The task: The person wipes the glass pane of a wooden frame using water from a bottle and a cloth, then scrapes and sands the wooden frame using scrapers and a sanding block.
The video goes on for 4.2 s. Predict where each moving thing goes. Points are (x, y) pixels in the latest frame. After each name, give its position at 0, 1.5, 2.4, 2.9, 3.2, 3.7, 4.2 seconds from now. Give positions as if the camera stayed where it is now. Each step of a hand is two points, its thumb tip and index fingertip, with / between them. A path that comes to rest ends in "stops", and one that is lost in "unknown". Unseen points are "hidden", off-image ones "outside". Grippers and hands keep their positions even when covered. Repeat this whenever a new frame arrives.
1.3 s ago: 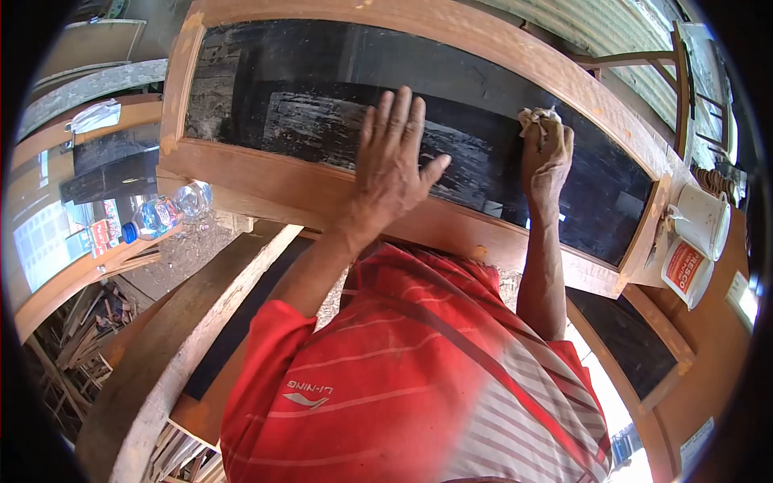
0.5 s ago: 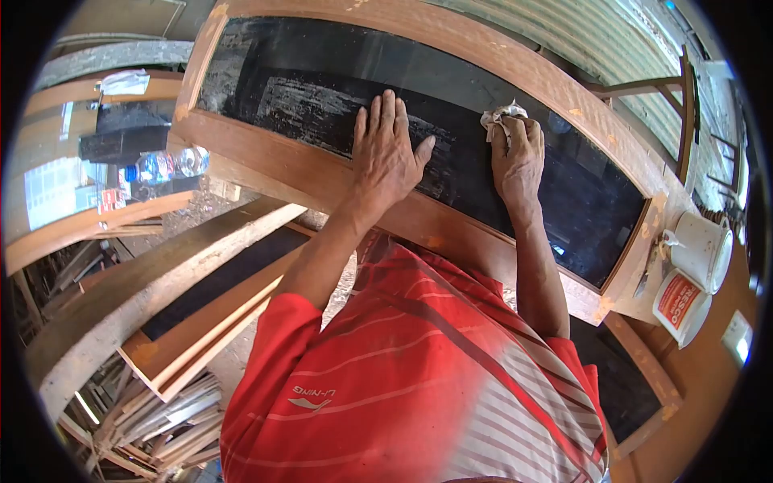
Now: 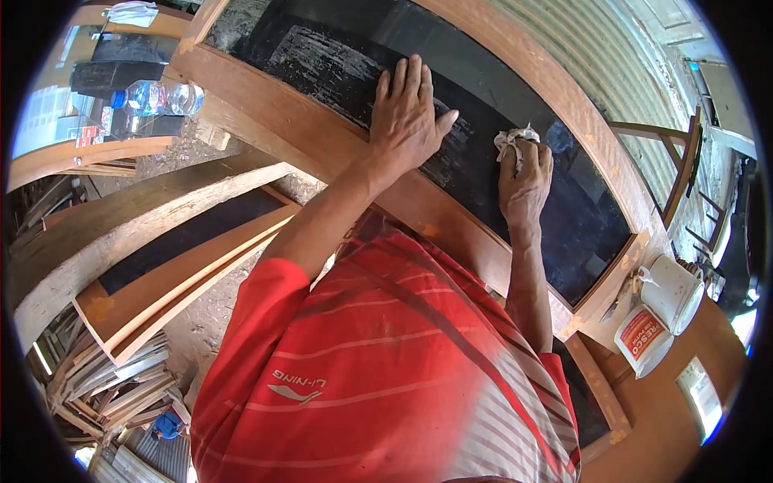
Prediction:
crumpled white cloth: (515, 141) (503, 124) (495, 120) (495, 119) (499, 124) stops
left hand: (452, 117)/(425, 67) (376, 106)/(334, 66) (342, 40)/(289, 25) (358, 71)/(303, 42) (411, 100)/(367, 56) (379, 94)/(332, 57) (407, 80)/(373, 49)
right hand: (512, 148)/(517, 140) (489, 122)/(492, 111) stops

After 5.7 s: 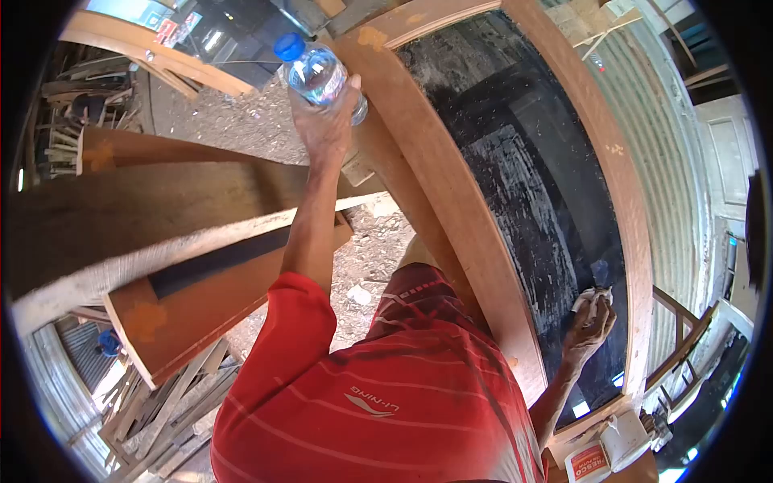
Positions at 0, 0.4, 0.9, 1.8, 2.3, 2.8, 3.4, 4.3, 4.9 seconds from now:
clear plastic water bottle: (322, 80) (452, 208) (495, 362) (488, 382) (488, 347) (499, 323) (439, 129) (460, 143) (467, 146)
blue bottle cap: (289, 47) (505, 213) (553, 433) (527, 447) (537, 412) (567, 397) (595, 336) (570, 322) (572, 321)
left hand: (358, 82)/(296, 62) (462, 233)/(437, 164) (474, 370)/(498, 338) (469, 390)/(502, 359) (467, 357)/(503, 316) (477, 340)/(522, 292) (429, 158)/(421, 106) (437, 162)/(445, 117) (443, 160)/(459, 114)
right hand: (589, 303)/(601, 294) (600, 298)/(611, 282) (518, 394)/(543, 376) (508, 420)/(525, 403) (513, 390)/(539, 363) (537, 383)/(561, 364) (563, 325)/(587, 311) (552, 311)/(568, 306) unknown

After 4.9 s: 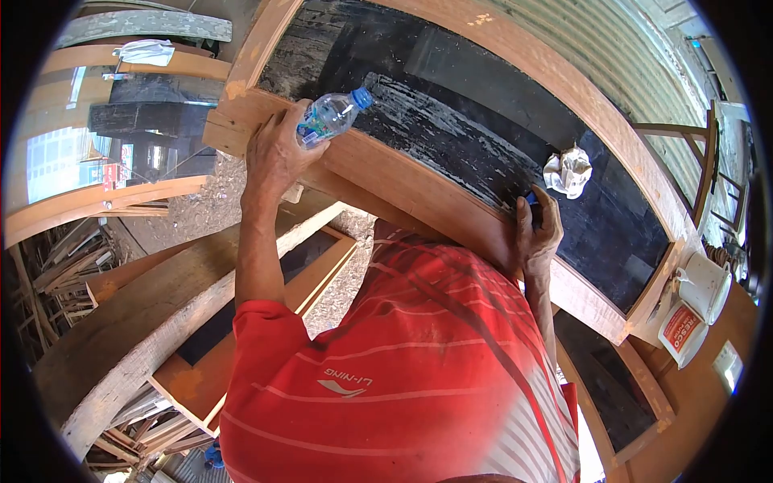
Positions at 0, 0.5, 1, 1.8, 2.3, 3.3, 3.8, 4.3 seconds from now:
crumpled white cloth: (568, 171) (568, 171) (568, 171) (568, 171) (568, 171) (549, 169) (444, 110) (353, 110)
clear plastic water bottle: (329, 117) (330, 115) (334, 113) (374, 182) (409, 237) (228, 160) (233, 112) (239, 103)
blue bottle cap: (531, 198) (531, 197) (532, 197) (453, 168) (448, 247) (183, 141) hidden hidden
left hand: (323, 141)/(308, 100) (323, 140)/(309, 98) (325, 140)/(312, 98) (389, 215)/(361, 155) (415, 265)/(395, 214) (267, 141)/(210, 140) (256, 93)/(224, 93) (265, 94)/(228, 100)

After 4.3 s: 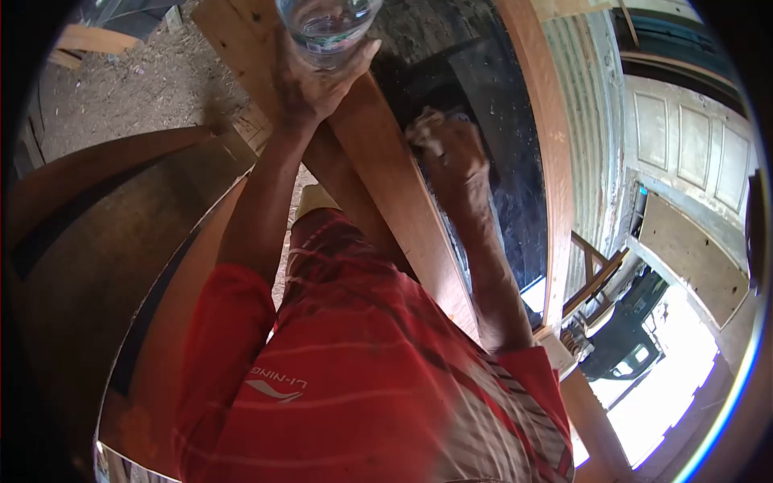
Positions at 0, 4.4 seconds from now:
crumpled white cloth: (424, 130) (467, 140)
right hand: (433, 141)/(431, 123) (471, 157)/(472, 152)

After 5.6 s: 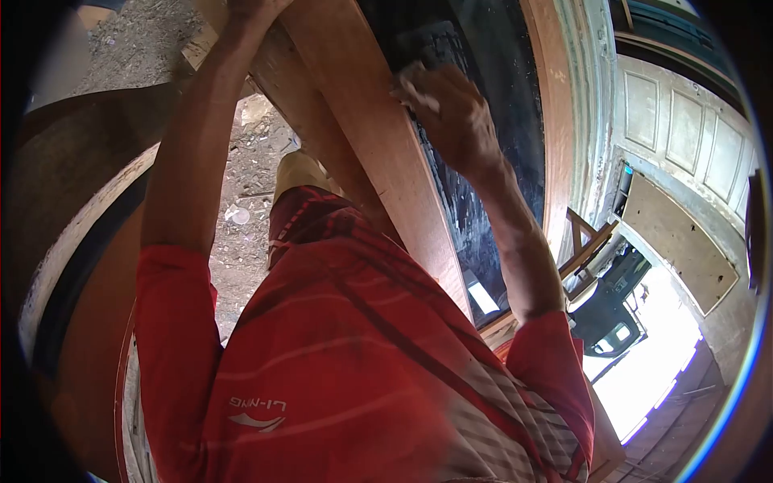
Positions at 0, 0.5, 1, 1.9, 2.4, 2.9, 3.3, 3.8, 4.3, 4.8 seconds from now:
crumpled white cloth: (414, 89) (448, 188) (465, 253) outside (432, 119) (403, 35) (443, 17) (398, 29) (492, 52) (425, 53)

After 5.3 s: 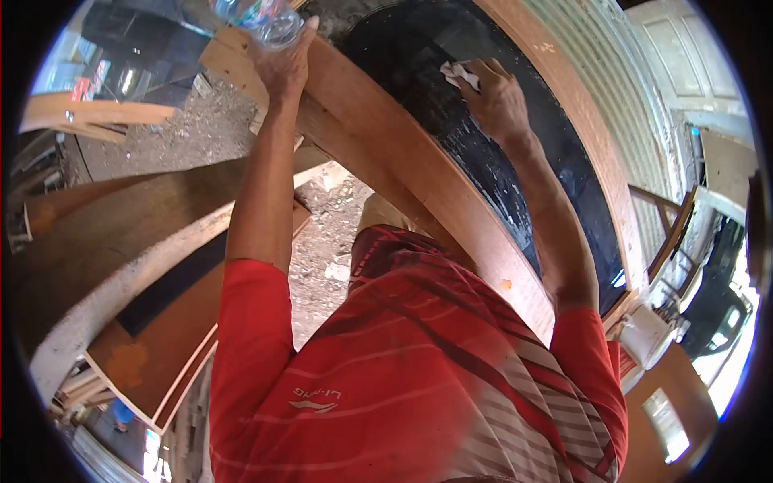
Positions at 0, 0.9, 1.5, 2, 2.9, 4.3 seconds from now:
crumpled white cloth: (459, 75) (439, 138) (494, 206) (493, 216) (539, 187) (522, 138)
clear plastic water bottle: (261, 17) (280, 46) stops
left hand: (315, 21)/(277, 17) (319, 23)/(267, 18) (316, 41)/(261, 47) (304, 41)/(260, 49) (307, 43)/(272, 45) (315, 43)/(267, 44)
right hand: (458, 94)/(451, 82) (458, 155)/(453, 143) (508, 223)/(507, 212) (505, 225)/(504, 215) (547, 203)/(548, 196) (531, 160)/(529, 153)

